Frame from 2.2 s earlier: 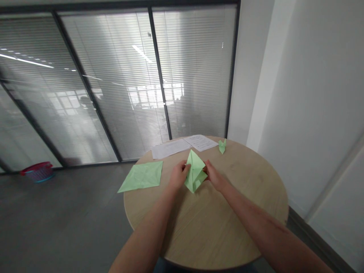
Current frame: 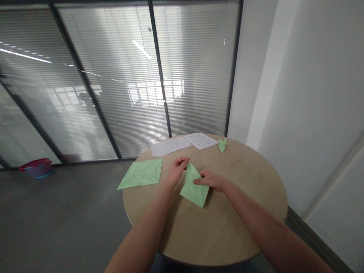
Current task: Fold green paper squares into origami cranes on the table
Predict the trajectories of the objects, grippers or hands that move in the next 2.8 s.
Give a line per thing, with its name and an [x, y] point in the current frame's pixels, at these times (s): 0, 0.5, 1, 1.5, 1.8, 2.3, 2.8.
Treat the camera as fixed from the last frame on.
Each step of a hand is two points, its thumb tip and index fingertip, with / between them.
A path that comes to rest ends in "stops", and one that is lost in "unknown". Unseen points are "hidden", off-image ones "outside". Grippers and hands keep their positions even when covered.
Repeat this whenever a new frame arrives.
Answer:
partly folded green origami paper: [195, 187] [195, 186] [194, 187] [194, 179] [193, 175] [196, 169] [193, 174]
left hand: [189, 161]/[189, 161] [193, 164]/[192, 169] [185, 158]/[187, 162] [195, 170]/[194, 173] [192, 166]/[193, 168] [194, 169]/[194, 164] [193, 169]/[194, 168]
right hand: [193, 183]/[192, 184] [193, 182]/[192, 183] [194, 184]/[192, 184] [194, 178]/[194, 178] [195, 173]/[195, 177] [200, 165]/[198, 171] [196, 171]/[196, 176]

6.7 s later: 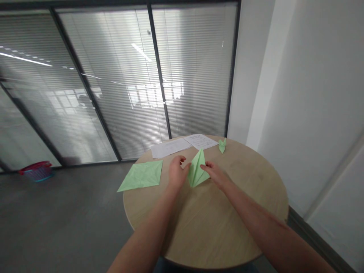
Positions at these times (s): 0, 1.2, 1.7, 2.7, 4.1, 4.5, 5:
partly folded green origami paper: hidden [194, 166] [192, 167] [188, 163] stops
left hand: [189, 164]/[187, 161] [194, 165]/[194, 165] [194, 166]/[194, 167] [189, 161]/[189, 163] [182, 157]/[184, 158] stops

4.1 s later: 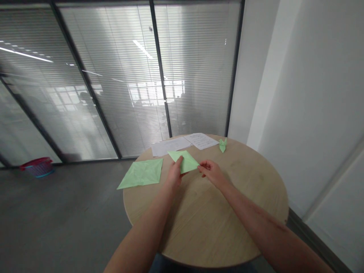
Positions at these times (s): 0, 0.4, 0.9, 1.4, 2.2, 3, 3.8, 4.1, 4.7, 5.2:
partly folded green origami paper: [185, 161] [187, 160] [187, 160] [189, 161] [193, 163] [195, 168] [203, 163] [204, 163] [202, 160] [200, 160]
left hand: [182, 156]/[185, 157] [183, 157]/[186, 157] [182, 157]/[186, 158] [184, 158]/[187, 159] [191, 162]/[191, 162] [197, 167]/[196, 167] [194, 163]/[192, 155] [195, 163]/[197, 163] [198, 167]/[198, 163] [192, 165]/[197, 162]
right hand: [198, 167]/[199, 167] [200, 165]/[201, 167] [201, 165]/[201, 166] [200, 165]/[201, 168] [207, 158]/[204, 161] [199, 165]/[200, 168] [208, 162]/[206, 162] [209, 163]/[206, 162] [207, 162]/[204, 162] [207, 160]/[202, 164]

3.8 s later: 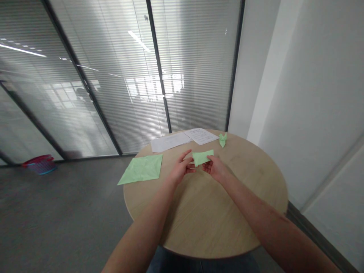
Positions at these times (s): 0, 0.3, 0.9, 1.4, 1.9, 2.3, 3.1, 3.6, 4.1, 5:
partly folded green origami paper: [202, 158] [204, 158] [201, 156] [199, 155] [203, 156] [203, 155] [201, 154] [200, 153] [194, 157] [197, 154]
left hand: [193, 158]/[191, 150] [194, 159]/[196, 158] [197, 162]/[198, 158] [191, 160]/[196, 157] [198, 165]/[202, 162] [199, 165]/[203, 164] [197, 165]/[201, 164] [196, 163]/[200, 160] [182, 154]/[184, 150] [184, 153]/[186, 154]
right hand: [207, 158]/[205, 157] [208, 158]/[206, 157] [206, 157]/[203, 157] [206, 155]/[201, 159] [211, 153]/[202, 157] [212, 152]/[202, 155] [212, 152]/[202, 155] [214, 151]/[202, 155] [201, 157]/[200, 155] [204, 157]/[205, 157]

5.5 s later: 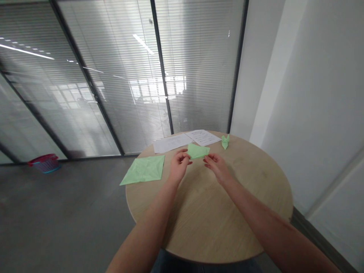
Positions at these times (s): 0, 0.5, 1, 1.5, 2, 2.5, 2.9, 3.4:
partly folded green origami paper: [197, 152] [199, 158] [199, 159] [204, 157] [206, 155] [206, 158] [202, 162] [202, 162]
left hand: [190, 157]/[190, 159] [193, 161]/[185, 149] [197, 163]/[195, 160] [202, 164]/[202, 164] [207, 169]/[206, 172] [196, 160]/[197, 157] [193, 161]/[198, 163] [197, 166]/[198, 167]
right hand: [205, 158]/[206, 157] [205, 160]/[209, 155] [203, 159]/[203, 157] [205, 160]/[204, 158] [209, 156]/[208, 158] [210, 155]/[208, 157] [205, 158]/[202, 158] [202, 160]/[200, 161]

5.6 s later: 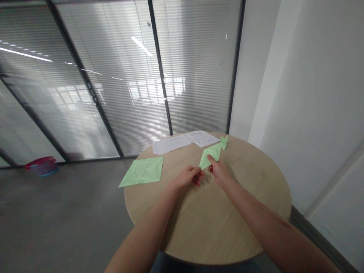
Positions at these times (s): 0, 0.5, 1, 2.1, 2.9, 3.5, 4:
partly folded green origami paper: [210, 155] [211, 155] hidden [196, 162] stops
left hand: [203, 168]/[203, 177] [200, 167]/[200, 174] [197, 164]/[198, 164] [189, 164]/[193, 161] [194, 161]/[193, 159] [194, 160]/[195, 167] [194, 160]/[195, 166]

